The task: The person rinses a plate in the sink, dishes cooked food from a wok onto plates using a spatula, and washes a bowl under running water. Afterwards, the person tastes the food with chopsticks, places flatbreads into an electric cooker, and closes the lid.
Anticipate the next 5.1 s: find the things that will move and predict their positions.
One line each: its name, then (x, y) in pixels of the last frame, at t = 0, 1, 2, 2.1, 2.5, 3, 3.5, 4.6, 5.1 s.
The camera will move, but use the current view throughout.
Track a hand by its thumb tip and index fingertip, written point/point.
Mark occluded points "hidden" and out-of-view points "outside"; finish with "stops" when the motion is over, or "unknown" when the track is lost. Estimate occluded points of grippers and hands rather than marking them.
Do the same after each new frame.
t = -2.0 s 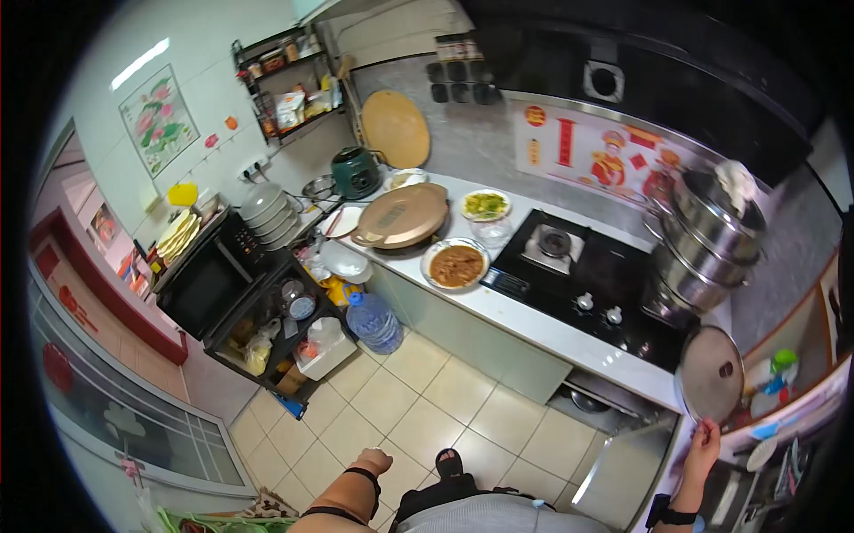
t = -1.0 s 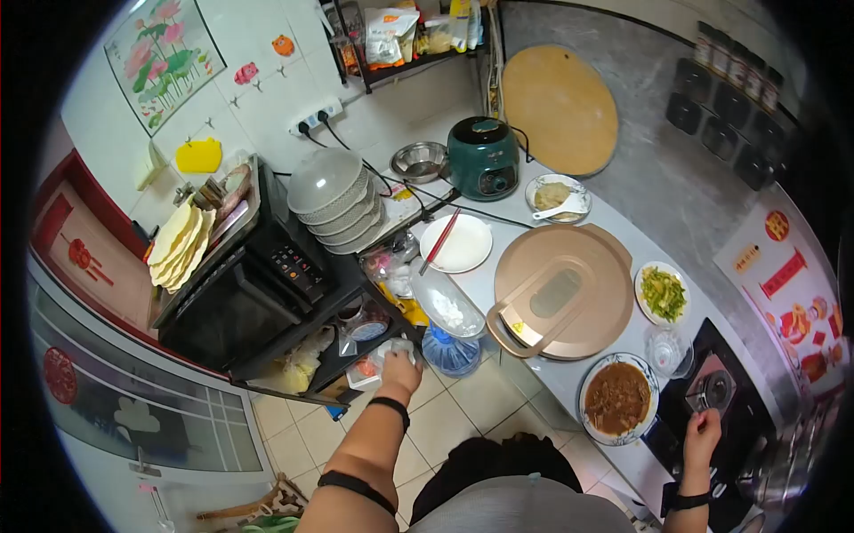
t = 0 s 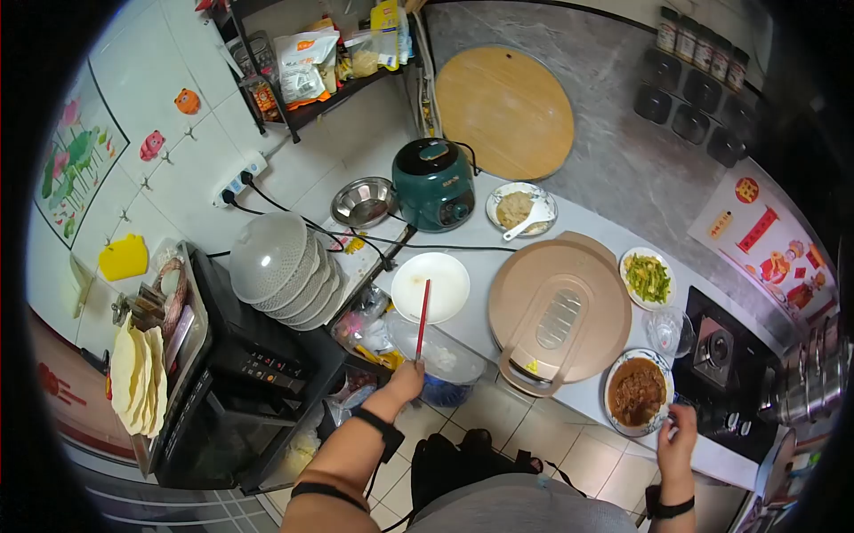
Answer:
red chopsticks: (423, 321) (713, 431) (688, 416) (684, 412) (678, 410) (682, 419) (688, 422) (685, 419) (681, 437)
left hand: (421, 364)/(420, 371) (534, 428)/(520, 430) (436, 439)/(433, 446) (438, 438)/(435, 448) (436, 442)/(434, 449) (431, 448)/(429, 448) (433, 446)/(431, 446) (439, 445)/(435, 445) (441, 442)/(436, 450)
right hand: (668, 425)/(670, 409) (715, 436)/(717, 427) (693, 417)/(690, 413) (690, 414)/(686, 410) (685, 412)/(681, 408) (690, 421)/(688, 418) (704, 426)/(696, 422) (696, 424)/(690, 419) (677, 440)/(680, 432)

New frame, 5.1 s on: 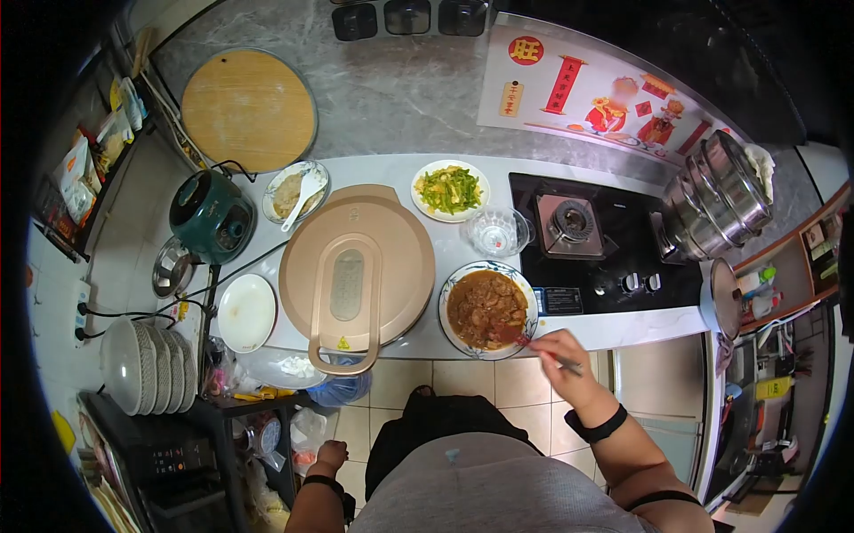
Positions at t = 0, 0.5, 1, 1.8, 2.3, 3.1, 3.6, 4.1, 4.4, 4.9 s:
red chopsticks: (540, 350) (560, 318) (551, 331) (558, 329) (562, 322) (541, 312) (546, 304) (561, 302) (541, 315) (559, 314)
right hand: (540, 354)/(536, 346) (570, 320)/(565, 317) (561, 333)/(556, 330) (569, 332)/(564, 328) (571, 327)/(567, 323) (557, 312)/(549, 309) (552, 304)/(547, 301) (571, 302)/(563, 300) (554, 316)/(547, 313) (571, 310)/(563, 308)

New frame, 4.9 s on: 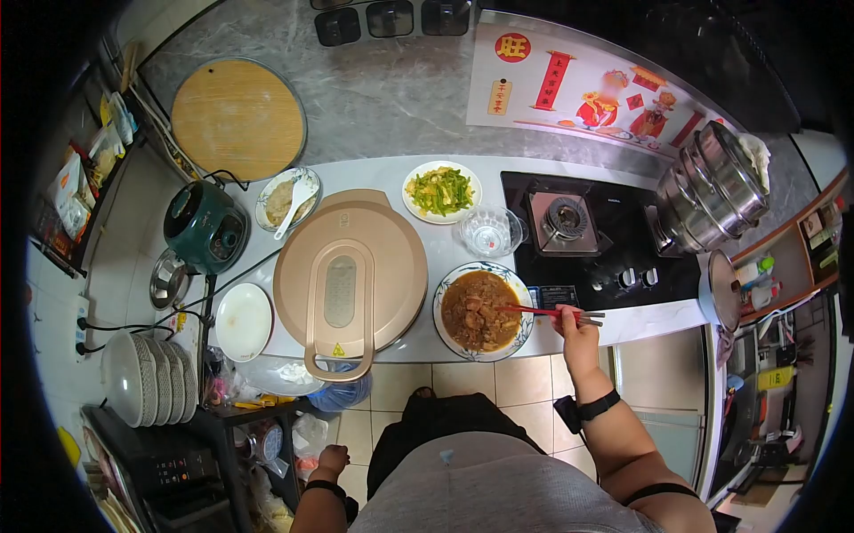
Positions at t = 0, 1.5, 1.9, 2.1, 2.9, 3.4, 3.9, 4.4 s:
red chopsticks: (554, 313) (533, 325) (557, 328) (547, 337) (546, 336) (551, 335) (548, 340) (532, 350)
right hand: (566, 309)/(558, 308) (539, 329)/(533, 322) (564, 329)/(561, 326) (552, 343)/(549, 338) (550, 339)/(548, 334) (561, 336)/(555, 333) (554, 343)/(549, 338) (533, 355)/(531, 349)

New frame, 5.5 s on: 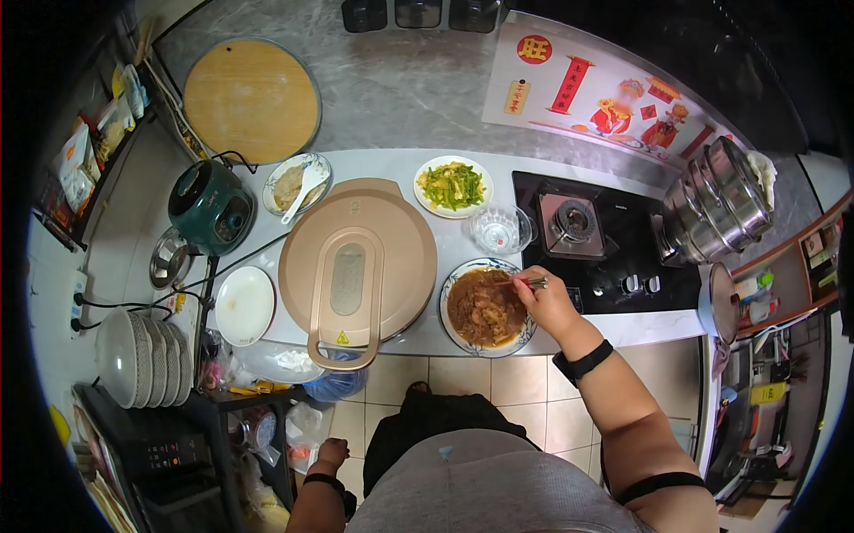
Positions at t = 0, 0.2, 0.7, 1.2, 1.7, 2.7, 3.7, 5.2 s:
red chopsticks: (518, 281) (520, 285) (509, 271) (532, 278) (542, 288) (550, 311) (548, 320) (548, 346)
right hand: (518, 284)/(518, 282) (521, 288)/(522, 286) (507, 271)/(508, 271) (539, 275)/(537, 275) (550, 286)/(548, 286) (560, 312)/(554, 310) (554, 321)/(549, 317) (547, 344)/(546, 341)

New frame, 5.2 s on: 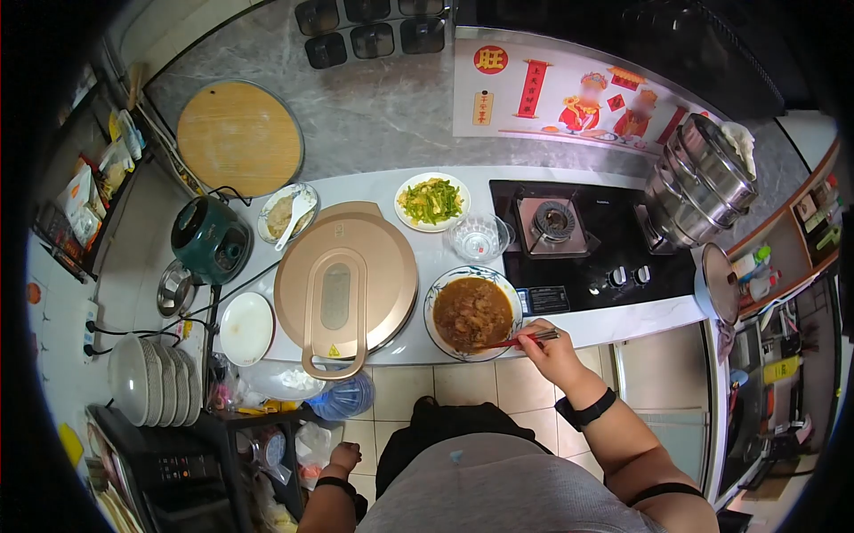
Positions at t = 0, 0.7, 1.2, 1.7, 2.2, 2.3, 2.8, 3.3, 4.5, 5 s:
red chopsticks: (518, 341) (549, 355) (556, 340) (290, 310) (213, 349) (218, 341) (227, 336) (236, 338) stops
bronze electric griddle lid: (344, 286) (344, 286) (344, 286) (344, 286) (344, 286) (344, 286) (344, 286) (344, 286) (332, 197) (345, 164)
left hand: (361, 451)/(359, 451) (361, 472)/(360, 476) (352, 471)/(351, 474) (301, 461)/(303, 462) (311, 489)/(315, 491) (314, 496)/(317, 498) (316, 496)/(317, 497) (308, 478)/(307, 484) (243, 178)/(242, 166) (259, 109)/(265, 98)
right hand: (521, 341)/(520, 337) (556, 360)/(554, 355) (561, 342)/(557, 342) (314, 355)/(292, 345) (226, 370)/(225, 366) (230, 363)/(229, 358) (235, 359)/(235, 355) (308, 364)/(308, 362) (394, 304)/(401, 300) (363, 252)/(371, 239)

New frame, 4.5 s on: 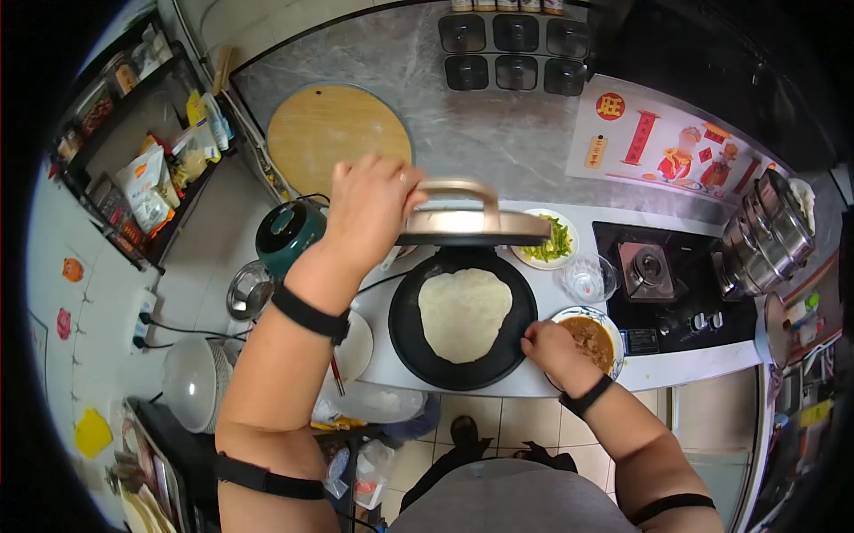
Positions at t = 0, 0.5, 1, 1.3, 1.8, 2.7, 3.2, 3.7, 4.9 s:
bronze electric griddle lid: (467, 227) (472, 192) (473, 193) (464, 193) (463, 190) (461, 181) (464, 177) (464, 173) (460, 167)
round flatbread: (464, 313) (457, 314) (429, 296) (453, 300) (458, 304) (461, 321) stops
left hand: (420, 200)/(416, 186) (422, 124)/(426, 113) (426, 121)/(425, 108) (429, 119)/(427, 108) (430, 117)/(425, 106) (431, 100)/(433, 87) (436, 92)/(436, 77) (452, 83)/(437, 74) (367, 400)/(356, 391)
right hand: (525, 340)/(530, 337) (483, 284)/(489, 271) (471, 294)/(469, 286) (484, 368)/(482, 360) (496, 350)/(482, 333) (616, 393)/(617, 389) (631, 427)/(633, 434) (645, 406)/(646, 395) (632, 341)/(626, 336)

